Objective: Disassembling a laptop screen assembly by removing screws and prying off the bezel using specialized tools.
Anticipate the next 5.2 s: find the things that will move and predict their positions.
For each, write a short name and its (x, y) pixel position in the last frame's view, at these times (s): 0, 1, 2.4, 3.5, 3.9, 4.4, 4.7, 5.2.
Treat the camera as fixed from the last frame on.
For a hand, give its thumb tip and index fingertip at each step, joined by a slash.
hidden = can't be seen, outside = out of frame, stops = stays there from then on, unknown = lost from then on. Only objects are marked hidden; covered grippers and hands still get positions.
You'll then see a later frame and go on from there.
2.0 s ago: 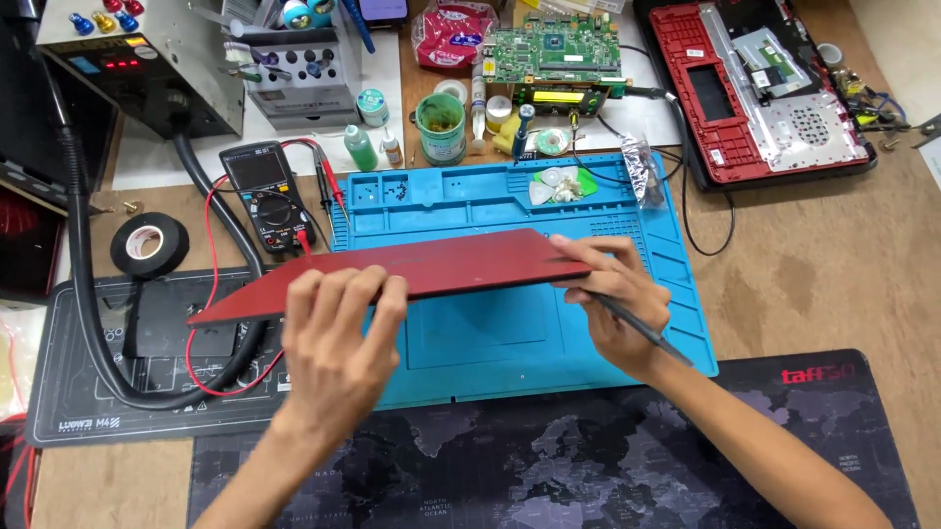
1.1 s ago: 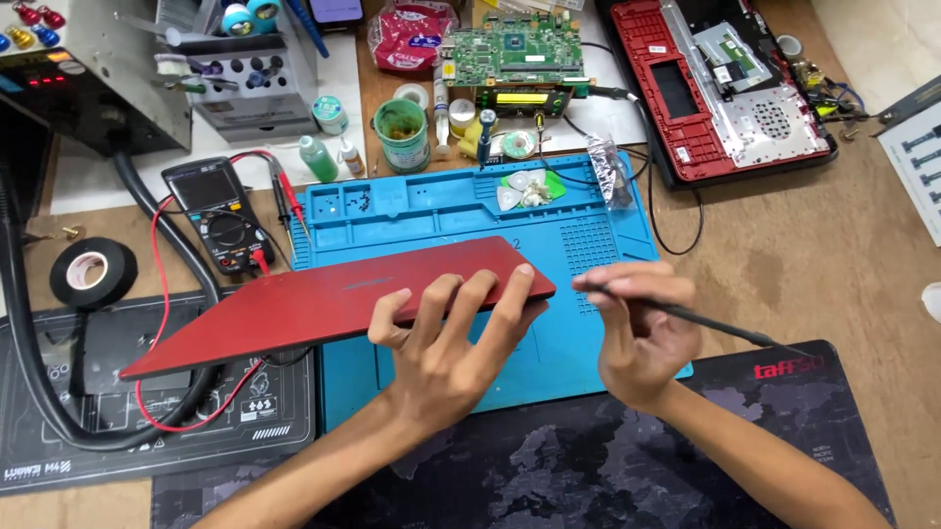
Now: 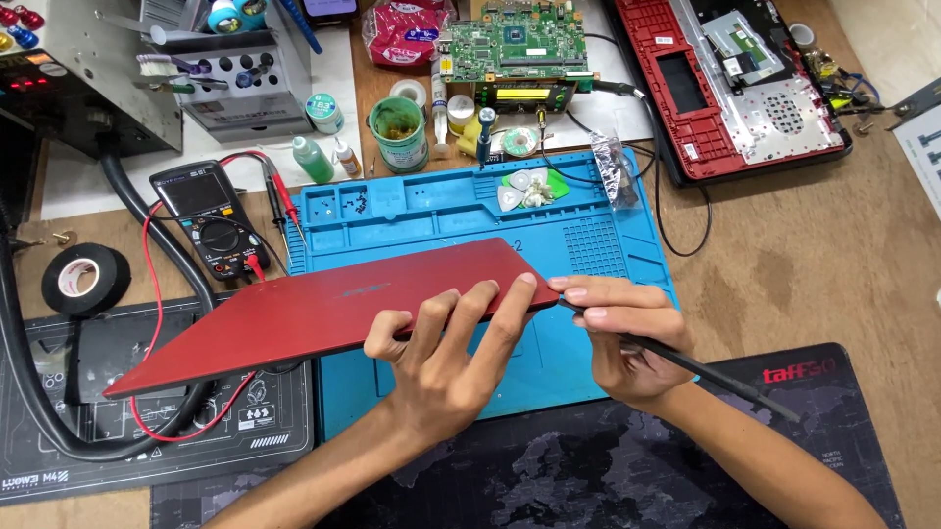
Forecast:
black pry tool (spudger): (679, 360) (684, 358) (636, 242) hidden hidden hidden hidden hidden
left hand: (513, 294)/(527, 282) (505, 293)/(527, 278) (495, 301)/(525, 281) (512, 296)/(520, 273) (505, 297)/(522, 275) (513, 291)/(522, 275) stops
right hand: (590, 317)/(596, 319) (592, 314)/(593, 314) (582, 250)/(582, 238) (492, 151)/(500, 111) (500, 115)/(515, 107) (510, 106)/(488, 37) (512, 99)/(485, 40) (500, 104)/(485, 41)

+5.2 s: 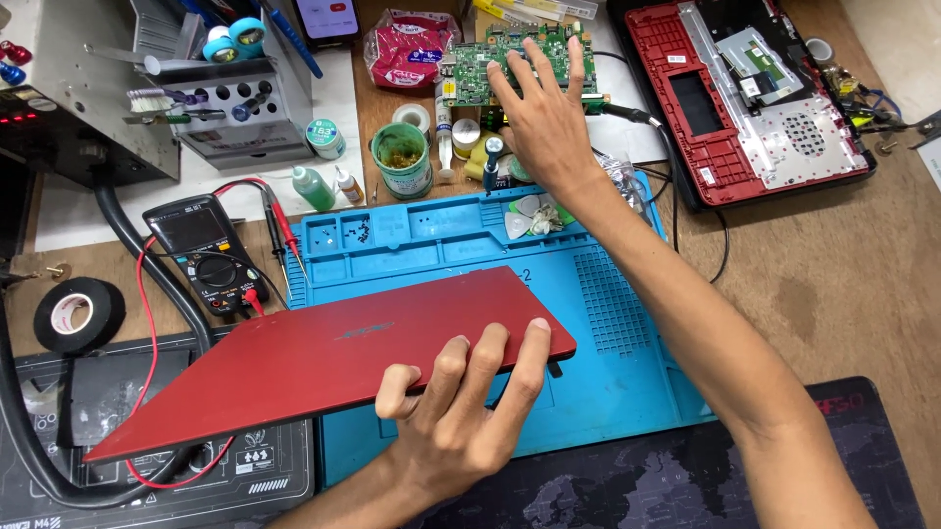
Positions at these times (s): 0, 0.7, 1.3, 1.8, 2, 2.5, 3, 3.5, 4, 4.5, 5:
red laptop screen assembly with black bezel: (350, 356) (338, 352) (339, 352) (340, 344) (340, 346) (334, 352) stops
black pry tool (spudger): hidden (550, 341) (593, 302) (761, 336) (742, 362) (702, 490) (653, 315) (576, 401) (492, 481) (469, 300) (493, 429)
left hand: (528, 343)/(537, 329) (498, 335)/(534, 305) (493, 324)/(531, 293) (487, 321)/(531, 289) (502, 322)/(530, 288) (504, 331)/(532, 295) (461, 324)/(486, 292) (396, 347)/(378, 319) (322, 347)/(335, 328) (368, 361)/(370, 335) (352, 355)/(366, 326)
right hand: (508, 127)/(493, 65) (537, 313)/(545, 297) (604, 315)/(589, 308) (654, 316)/(691, 301) (644, 343)/(639, 340) (615, 399)/(595, 384) (566, 330)/(579, 317) (480, 389)/(473, 381) (434, 404)/(400, 414) (404, 372)/(415, 336) (417, 398)/(394, 402)

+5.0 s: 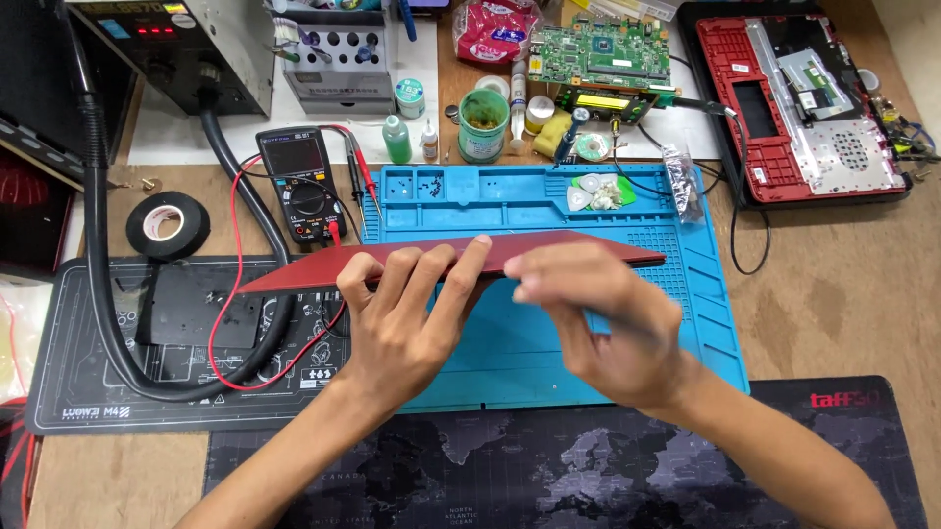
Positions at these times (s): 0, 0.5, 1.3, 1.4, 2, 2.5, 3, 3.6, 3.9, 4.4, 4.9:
red laptop screen assembly with black bezel: (448, 260) (448, 264) (446, 257) (447, 255) (447, 231) (448, 223) (625, 155) (547, 235) (525, 251) (503, 219) (424, 339)
black pry tool (spudger): (610, 316) (539, 291) (528, 145) (526, 186) (704, 132) (677, 205) (767, 211) (700, 175) (675, 213) (680, 310) (637, 276)
left hand: (466, 262)/(480, 239) (473, 270)/(476, 243) (473, 265)/(462, 236) (474, 259)/(462, 234) (475, 231)/(453, 194) (552, 202)/(539, 181) (504, 171)/(463, 148) (458, 272)/(408, 281) (427, 294)/(381, 311) (397, 57)/(347, 84) (529, 258)/(545, 226)
right hand: (539, 290)/(524, 287) (498, 290)/(489, 280) (489, 241)/(496, 225) (493, 246)/(495, 236) (612, 191)/(609, 184) (691, 185)/(670, 193) (658, 261)/(678, 241) (661, 215)/(657, 232) (635, 239)/(630, 252) (579, 345)/(592, 344) (631, 302)/(625, 312)

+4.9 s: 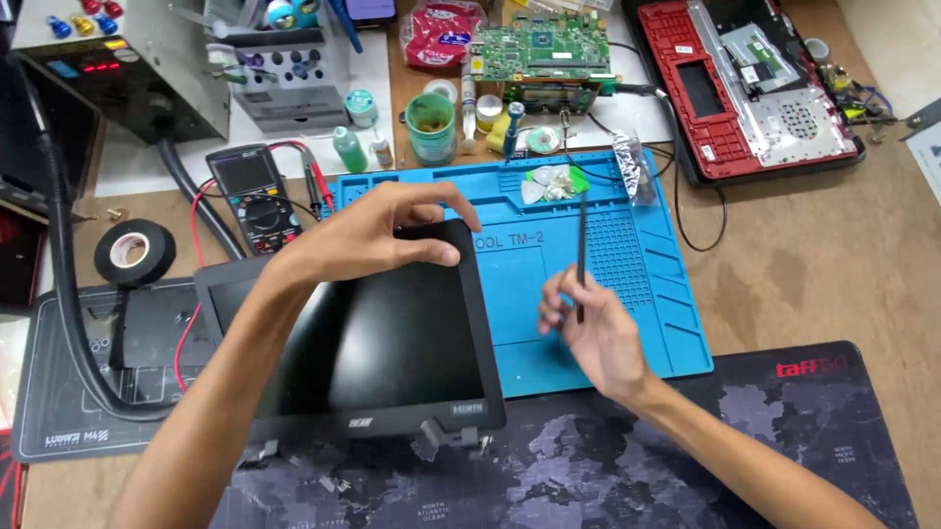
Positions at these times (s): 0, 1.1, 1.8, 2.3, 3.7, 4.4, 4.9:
red laptop screen assembly with black bezel: (360, 338) (397, 333) (402, 327) (406, 324) (393, 300) (393, 280) (386, 258)
black pry tool (spudger): (581, 262) (573, 223) (561, 227) (556, 196) (519, 244) (569, 211) (548, 175)
left hand: (459, 252)/(473, 219) (463, 244)/(474, 215) (463, 234)/(472, 207) (464, 231)/(472, 205) (447, 209)/(445, 187) (437, 186)/(436, 162) (415, 149)/(403, 123)
right hand: (576, 287)/(574, 298) (520, 237)/(509, 235) (508, 240)/(501, 236) (508, 220)/(499, 226) (485, 257)/(485, 249) (510, 238)/(503, 247) (489, 211)/(492, 233)

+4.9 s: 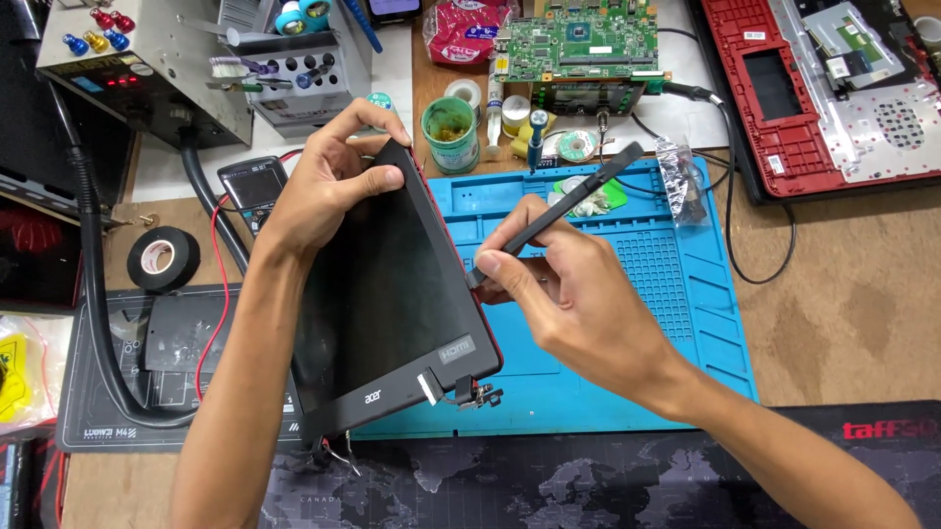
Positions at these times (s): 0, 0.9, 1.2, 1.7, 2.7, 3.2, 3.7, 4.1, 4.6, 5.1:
red laptop screen assembly with black bezel: (375, 294) (391, 288) (389, 286) (394, 289) (397, 289) (405, 280) (410, 300) (403, 312) (409, 315) (423, 313)
black pry tool (spudger): (553, 215) (548, 209) (558, 207) (559, 202) (576, 198) (627, 210) (570, 262) (573, 268) (576, 281) (626, 301)
left hand: (408, 175)/(398, 145) (424, 178)/(419, 151) (418, 171)/(412, 145) (425, 177)/(420, 152) (423, 176)/(418, 148) (376, 139)/(354, 120) (333, 160)/(310, 143) (428, 219)/(417, 173) (449, 191)/(455, 184) (495, 225)/(503, 229)
right hand: (481, 256)/(486, 278) (488, 251)/(492, 264) (496, 241)/(502, 251) (495, 244)/(500, 251) (512, 222)/(513, 234) (609, 213)/(602, 225) (528, 280)/(526, 285) (515, 294)/(509, 296) (519, 299)/(512, 298) (581, 345)/(574, 341)

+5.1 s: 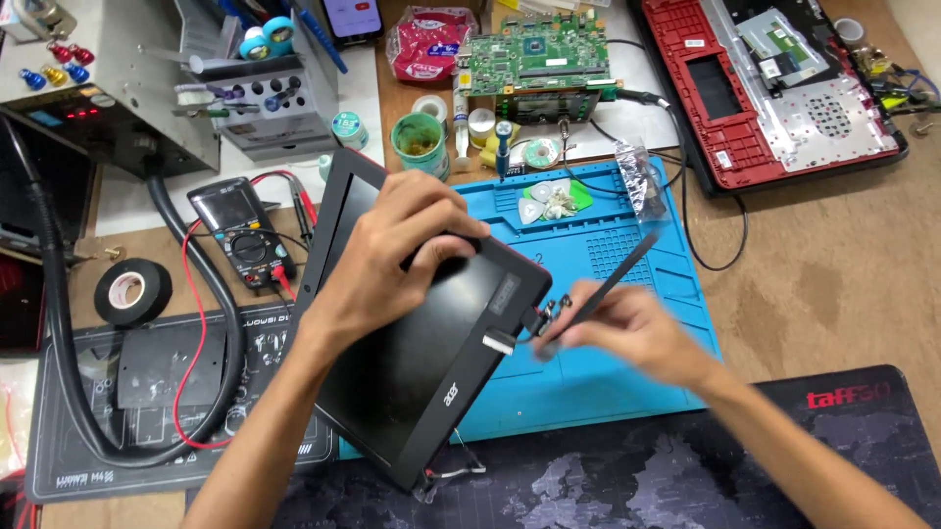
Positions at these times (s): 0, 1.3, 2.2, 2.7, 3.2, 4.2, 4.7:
red laptop screen assembly with black bezel: (409, 320) (429, 317) (421, 318) (416, 315) (413, 318) (443, 354) (395, 328)
black pry tool (spudger): (600, 294) (609, 180) (641, 192) (651, 214) (619, 213) (586, 256) (611, 285)
left hand: (471, 231)/(480, 234) (508, 251)/(508, 246) (494, 241)/(500, 237) (485, 229)/(506, 235) (489, 231)/(507, 236) (405, 308)/(383, 262) (397, 273)/(395, 245)
right hand: (562, 339)/(556, 337) (548, 233)/(545, 236) (578, 234)/(581, 232) (579, 243)/(574, 242) (567, 247)/(570, 239) (571, 301)/(606, 307) (617, 289)/(613, 329)

